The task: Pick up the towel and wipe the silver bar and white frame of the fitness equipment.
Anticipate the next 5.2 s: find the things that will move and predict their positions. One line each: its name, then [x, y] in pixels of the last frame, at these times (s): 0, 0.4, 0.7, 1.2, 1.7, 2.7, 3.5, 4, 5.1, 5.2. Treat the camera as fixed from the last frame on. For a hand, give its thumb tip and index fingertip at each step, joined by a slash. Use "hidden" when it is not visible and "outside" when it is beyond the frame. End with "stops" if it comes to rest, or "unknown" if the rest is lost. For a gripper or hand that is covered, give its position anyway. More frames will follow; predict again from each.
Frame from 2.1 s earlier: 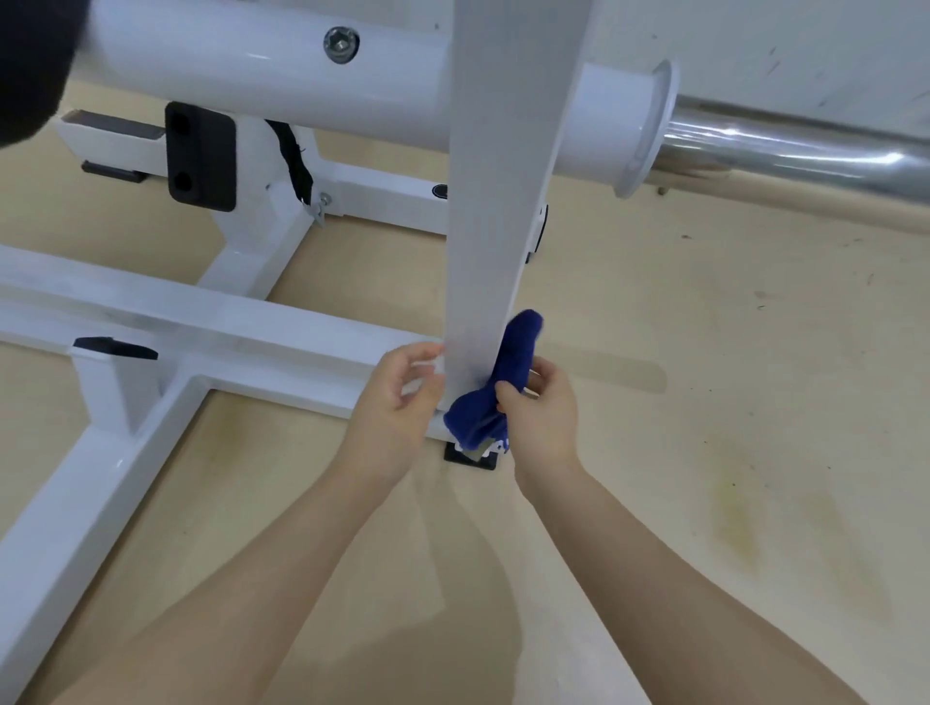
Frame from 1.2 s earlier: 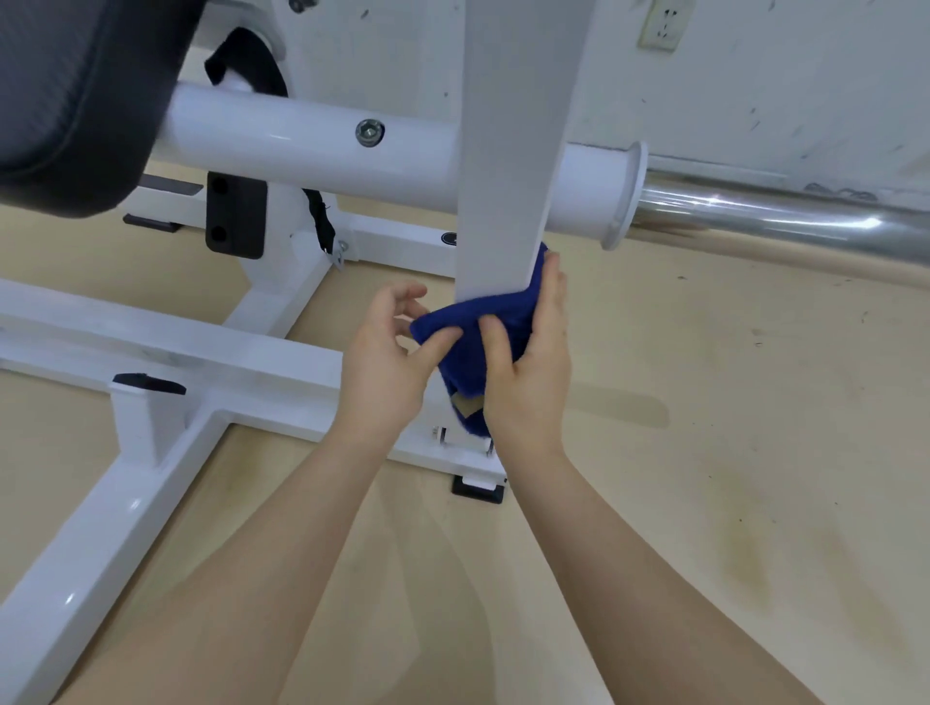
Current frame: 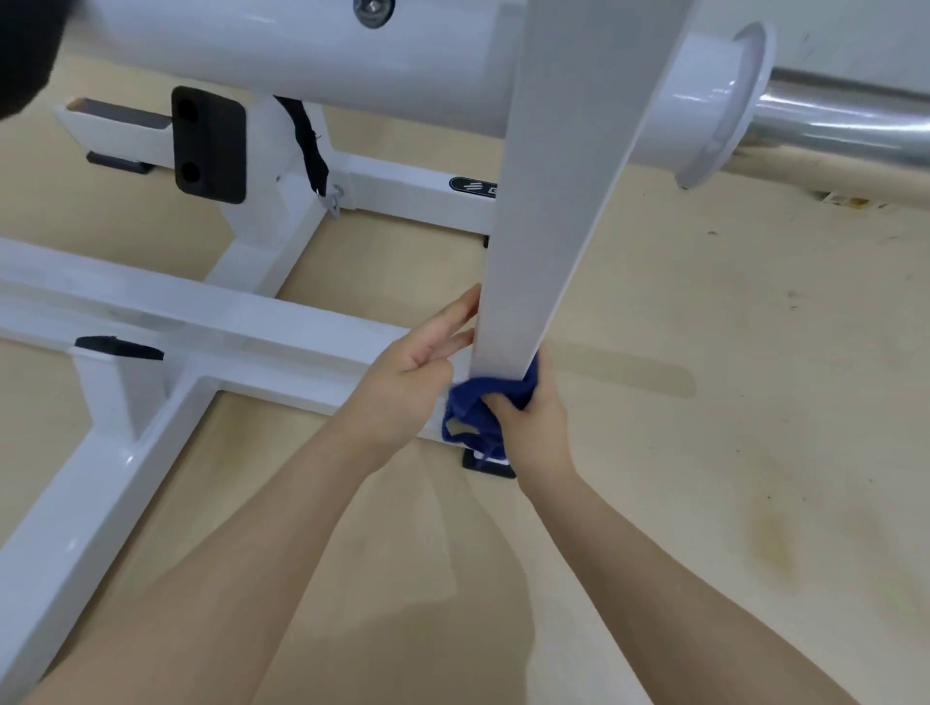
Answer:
blue towel: [485, 407] [498, 337] [489, 373] [584, 134] [637, 17] outside hidden outside outside [239, 11]
left hand: [442, 377]/[488, 287] [446, 394]/[500, 299] [442, 401]/[513, 296] [435, 257]/[525, 117] [455, 115]/[527, 65] unknown
right hand: [496, 398]/[517, 327] [502, 322]/[576, 235] [513, 349]/[543, 261] [582, 210]/[498, 110] [645, 47]/[517, 22] outside unknown

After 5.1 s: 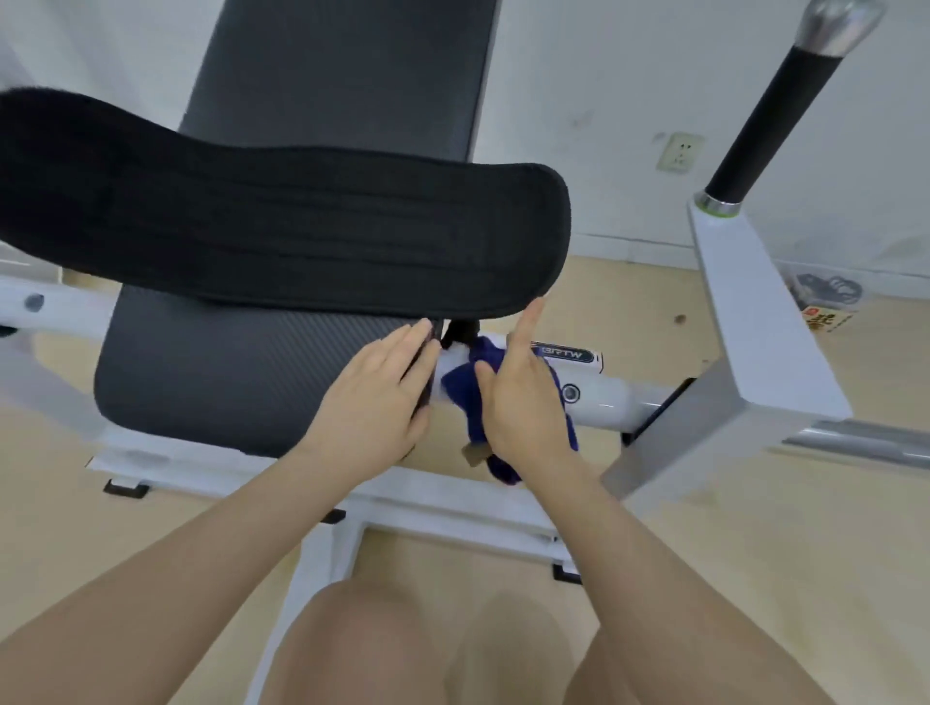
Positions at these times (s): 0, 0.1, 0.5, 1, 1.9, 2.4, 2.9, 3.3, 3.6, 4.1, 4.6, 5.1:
blue towel: [477, 395] [498, 389] [540, 398] [562, 402] [566, 397] [550, 395] [575, 391] [570, 401] [588, 398] [500, 504] [513, 427] [563, 357]
left hand: [412, 408]/[417, 353] [419, 425]/[422, 357] [419, 437]/[427, 357] [414, 427]/[423, 356] [420, 411]/[447, 359] [410, 440]/[433, 393] [474, 429]/[483, 380] [438, 417]/[461, 406] [436, 423]/[463, 401] [422, 452]/[451, 430] [426, 444]/[456, 411] [426, 411]/[445, 386]
right hand: [489, 364]/[530, 303] [462, 398]/[486, 367] [463, 365]/[485, 370] [468, 373]/[498, 351] [469, 373]/[486, 365] [483, 400]/[503, 359] [541, 406]/[541, 369] [531, 445]/[543, 367] [565, 423]/[570, 370] [514, 456]/[518, 465] [543, 419]/[542, 408] [522, 381]/[528, 324]

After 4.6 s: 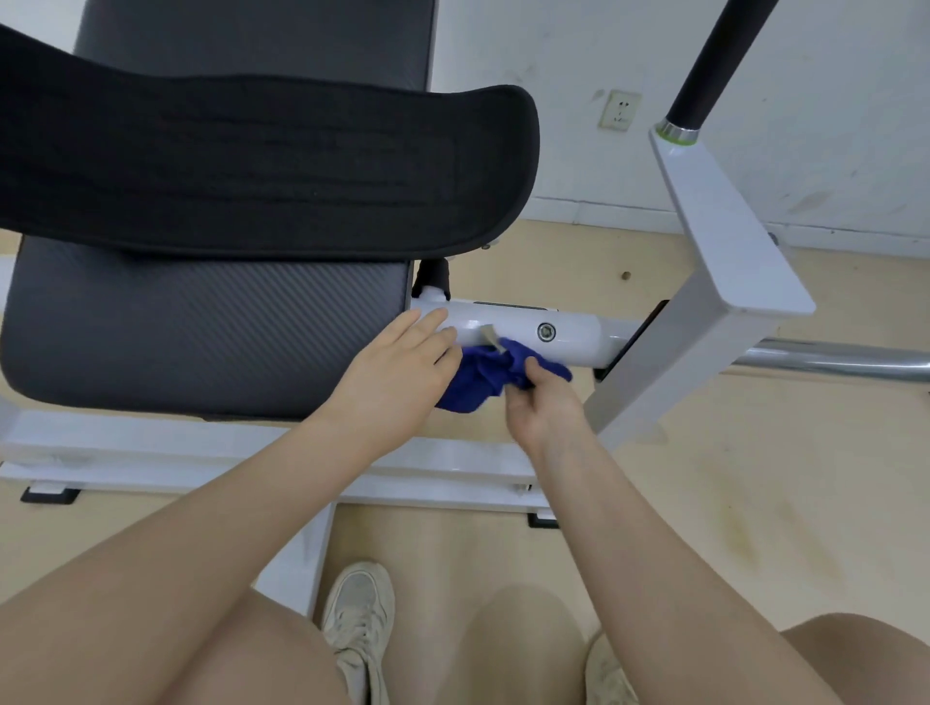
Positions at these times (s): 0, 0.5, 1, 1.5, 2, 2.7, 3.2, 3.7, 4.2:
blue towel: [491, 374] [542, 291] [533, 330] [539, 334] [572, 328] [601, 348] [555, 440] [540, 437] [466, 440]
left hand: [406, 395]/[434, 359] [405, 359]/[422, 332] [417, 344]/[424, 332] [420, 348]/[422, 326] [460, 368]/[481, 310] [464, 382]/[492, 318] [430, 398]/[474, 332] [406, 530]/[410, 484] [341, 478]/[352, 432]
right hand: [522, 362]/[518, 353] [502, 320]/[504, 260] [482, 364]/[487, 315] [512, 351]/[502, 307] [596, 411]/[575, 355] [604, 413]/[609, 419] [553, 478]/[551, 470] [546, 471]/[536, 458] [483, 440]/[467, 421]

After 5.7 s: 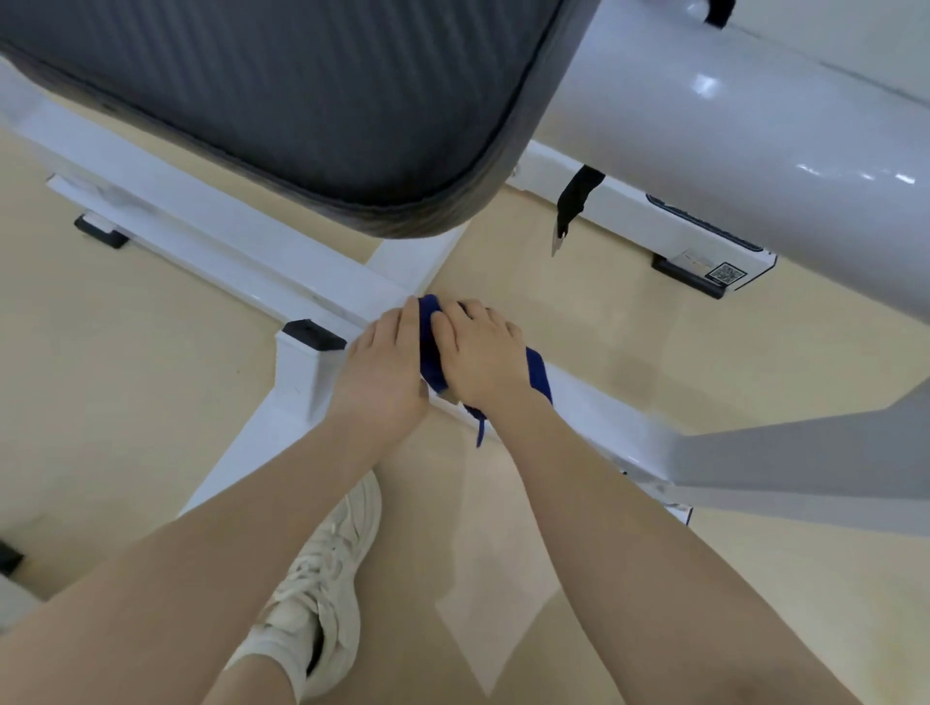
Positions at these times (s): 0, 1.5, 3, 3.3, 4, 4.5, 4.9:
blue towel: [472, 360] [532, 389] [594, 435] [497, 373] [470, 397] [448, 404] [391, 358]
left hand: [411, 365]/[409, 288] [403, 365]/[421, 306] [374, 482]/[367, 406] [350, 428]/[342, 351] [314, 472]/[285, 406] [318, 460]/[284, 406] [313, 468]/[284, 406]
right hand: [438, 322]/[437, 303] [521, 407]/[558, 363] [580, 441]/[597, 359] [459, 381]/[467, 301] [448, 425]/[395, 384] [428, 430]/[453, 378] [410, 395]/[391, 346]

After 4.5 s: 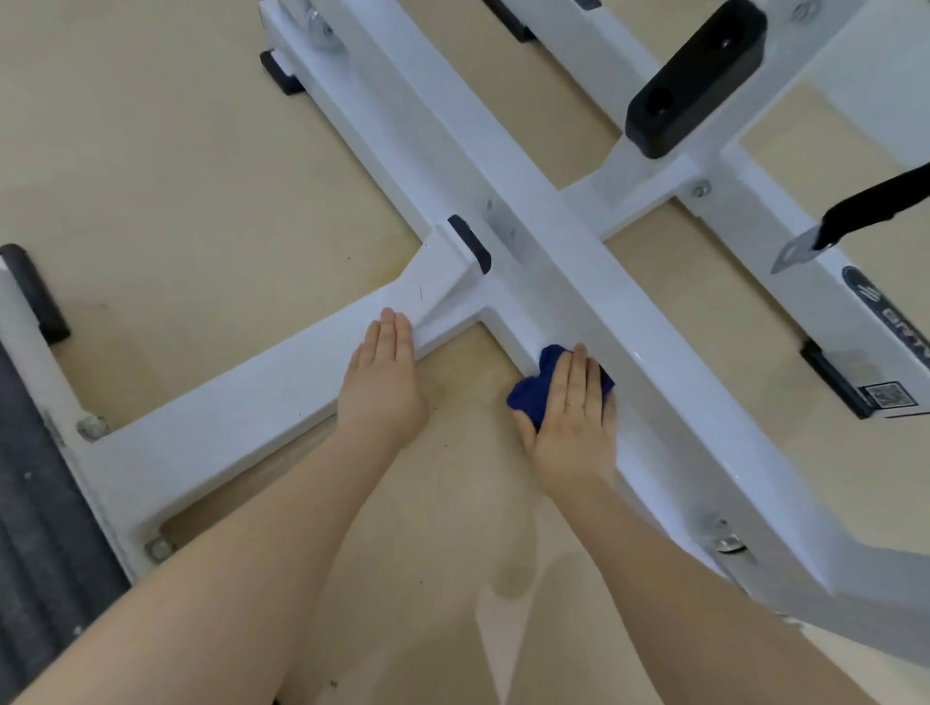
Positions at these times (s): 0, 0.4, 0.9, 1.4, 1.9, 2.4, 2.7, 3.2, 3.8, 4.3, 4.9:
blue towel: [552, 387] [510, 314] [505, 307] [520, 354] [568, 397] [599, 437] [655, 492] [681, 554] [566, 388] [537, 353] [390, 395]
left hand: [401, 378]/[393, 305] [391, 383]/[394, 306] [401, 381]/[393, 306] [392, 386]/[390, 313] [485, 434]/[513, 367] [522, 404]/[573, 354] [515, 406]/[570, 353] [538, 423]/[565, 359] [417, 403]/[417, 326] [384, 395]/[373, 323] [283, 435]/[281, 398]
right hand: [521, 403]/[567, 363] [510, 361]/[516, 301] [502, 334]/[508, 272] [508, 354]/[545, 306] [557, 436]/[576, 371] [594, 476]/[611, 416] [661, 547]/[641, 487] [703, 621]/[661, 559] [567, 444]/[555, 365] [546, 431]/[527, 344] [418, 418]/[381, 348]

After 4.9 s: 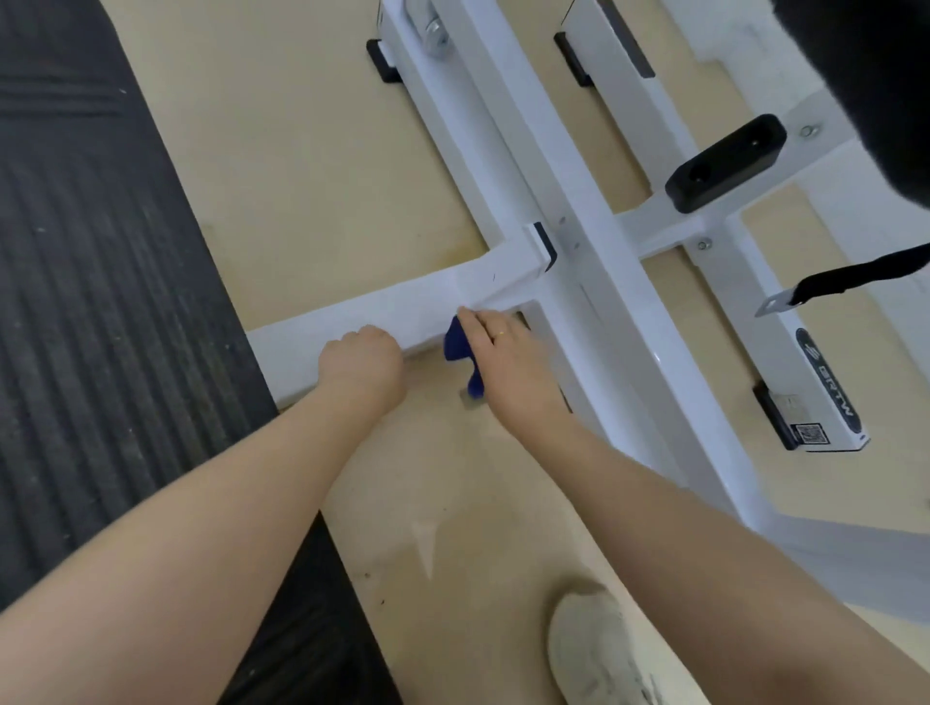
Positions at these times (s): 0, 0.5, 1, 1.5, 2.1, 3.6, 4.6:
blue towel: [465, 349] [459, 271] [483, 274] [512, 253] [492, 281] [401, 302] [472, 321]
left hand: [377, 364]/[370, 335] [371, 342]/[379, 290] [390, 354]/[377, 296] [416, 347]/[388, 300] [395, 359]/[387, 292] [312, 397]/[232, 272] [318, 376]/[336, 317]
right hand: [484, 371]/[466, 311] [451, 304]/[439, 258] [507, 306]/[478, 267] [538, 277]/[511, 250] [490, 283]/[495, 243] [382, 309]/[393, 264] [476, 342]/[453, 299]

